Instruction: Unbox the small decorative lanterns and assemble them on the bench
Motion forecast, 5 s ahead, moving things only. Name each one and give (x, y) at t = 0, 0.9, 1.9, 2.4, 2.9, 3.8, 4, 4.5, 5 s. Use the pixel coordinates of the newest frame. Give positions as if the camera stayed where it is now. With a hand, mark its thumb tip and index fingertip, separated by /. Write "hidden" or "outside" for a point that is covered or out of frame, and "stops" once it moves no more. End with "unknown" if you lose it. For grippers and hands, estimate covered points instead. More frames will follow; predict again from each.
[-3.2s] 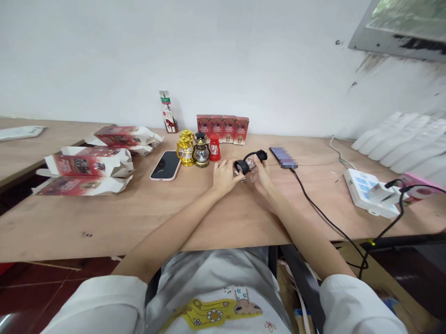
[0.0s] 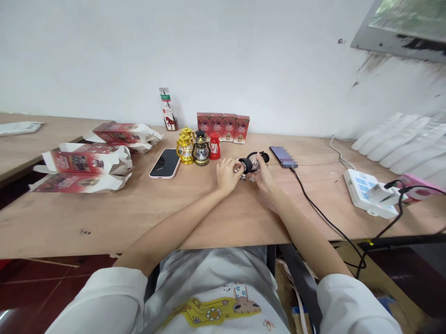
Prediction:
left hand: (242, 166)/(242, 168) (240, 168)/(240, 169) (240, 168)/(239, 170) (241, 169)/(239, 170) (242, 169)/(242, 167) (241, 166)/(240, 167) (239, 168)/(240, 168) (237, 172)/(240, 173) (237, 174)/(239, 175)
right hand: (257, 152)/(255, 158) (256, 153)/(257, 157) (256, 155)/(259, 157) (256, 154)/(254, 159) (258, 153)/(256, 158) (257, 154)/(256, 159) (255, 156)/(261, 157) (253, 159)/(262, 158) (249, 159)/(261, 156)

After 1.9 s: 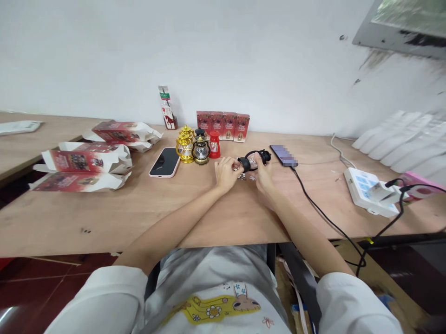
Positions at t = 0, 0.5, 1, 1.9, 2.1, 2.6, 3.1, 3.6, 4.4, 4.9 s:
small black lantern: (254, 161) (253, 161) (253, 161) (253, 162) (254, 162) (252, 164) (251, 164) (258, 162) (245, 157) (210, 151)
left hand: (240, 166)/(239, 169) (241, 167)/(239, 168) (242, 168)/(242, 166) (241, 165)/(240, 166) (239, 167)/(240, 167) (237, 171)/(240, 171) (237, 173)/(239, 173) (246, 197)/(239, 169) (244, 179)/(230, 164) (237, 187)/(228, 172)
right hand: (256, 154)/(259, 155) (256, 152)/(254, 158) (258, 152)/(256, 157) (257, 153)/(256, 158) (255, 154)/(261, 156) (253, 157)/(262, 156) (249, 158)/(261, 155) (265, 151)/(259, 156) (248, 150)/(257, 149) (208, 152)/(221, 141)

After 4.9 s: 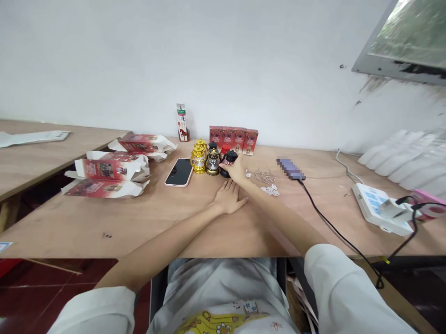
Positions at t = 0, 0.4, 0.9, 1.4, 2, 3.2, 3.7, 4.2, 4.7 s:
red cardboard lantern box: (251, 142) (251, 142) (253, 142) (252, 143) (236, 171) (241, 171) (242, 171) (244, 171) (238, 177)
left hand: (248, 198)/(238, 183) (249, 197)/(239, 181) (248, 193)/(239, 179) (247, 193)/(239, 180) (233, 177)/(231, 158) (210, 166)/(215, 171) (207, 176)/(215, 167) (224, 178)/(225, 171) (225, 186)/(223, 182)
right hand: (221, 163)/(232, 154) (228, 156)/(239, 144) (249, 149)/(252, 131) (252, 150)/(254, 136) (237, 177)/(252, 158) (257, 168)/(252, 166) (260, 166)/(251, 169) (262, 167)/(255, 165) (256, 170)/(251, 162)

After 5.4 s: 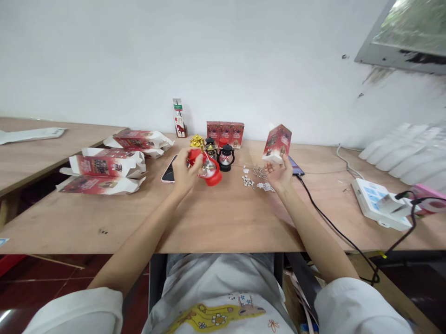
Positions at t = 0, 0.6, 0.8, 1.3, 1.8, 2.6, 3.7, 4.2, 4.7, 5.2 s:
red cardboard lantern box: (277, 145) (255, 160) (248, 166) (250, 166) (250, 162) (253, 159) (234, 172) (234, 188) (78, 135) (117, 155)
left hand: (201, 155)/(199, 151) (220, 173)/(212, 157) (232, 184)/(229, 168) (233, 185)/(228, 182) (233, 189)/(235, 180) (219, 176)/(228, 169) (231, 186)/(247, 184) (233, 213)/(239, 213) (108, 164)/(119, 152) (114, 155)/(121, 138)
right hand: (284, 155)/(278, 157) (251, 167)/(246, 164) (241, 177)/(237, 166) (238, 179)/(238, 167) (247, 170)/(240, 168) (250, 165)/(250, 164) unknown

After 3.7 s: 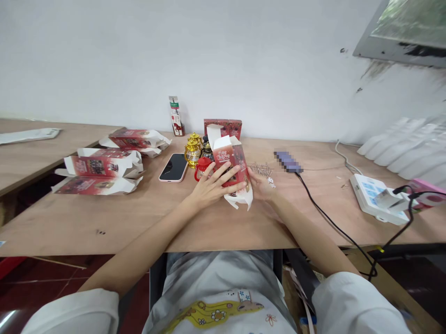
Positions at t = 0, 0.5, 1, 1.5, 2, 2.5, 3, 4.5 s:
red cardboard lantern box: (232, 170) (232, 187) (69, 136) (112, 156) stops
small red lantern: (203, 170) (203, 170) (203, 170) (203, 170) (211, 172) (220, 177) (224, 176) (225, 187)
left hand: (229, 184)/(245, 182) (231, 212)/(237, 212) (102, 164)/(113, 152) (108, 155)/(115, 138) (215, 181)/(210, 156) (214, 175)/(207, 161) (210, 172)/(208, 173) (214, 173)/(203, 187)

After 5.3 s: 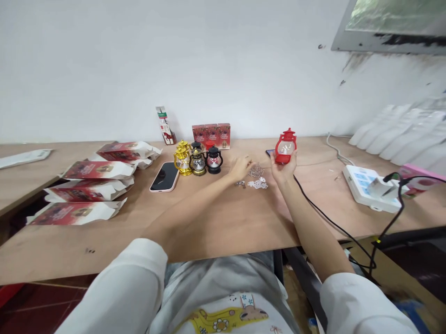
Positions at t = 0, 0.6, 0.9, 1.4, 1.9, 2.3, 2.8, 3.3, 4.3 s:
small red lantern: (286, 148) (253, 154) (232, 171) (231, 171) (228, 171) (254, 162) (245, 166) (238, 171) (238, 171)
left hand: (255, 163)/(251, 169) (240, 184)/(242, 180) (222, 182)/(219, 182) (226, 182)/(223, 186) (225, 183)/(223, 182) (231, 174)/(231, 175) (231, 178)/(230, 179) (237, 178)/(234, 171) (234, 175)/(235, 177)
right hand: (298, 148)/(287, 148) (261, 153)/(251, 160) (235, 167)/(230, 173) (229, 173)/(235, 170) (221, 178)/(228, 171) (250, 159)/(256, 160) (247, 159)/(248, 163) (240, 163)/(238, 169) (234, 169)/(237, 169)

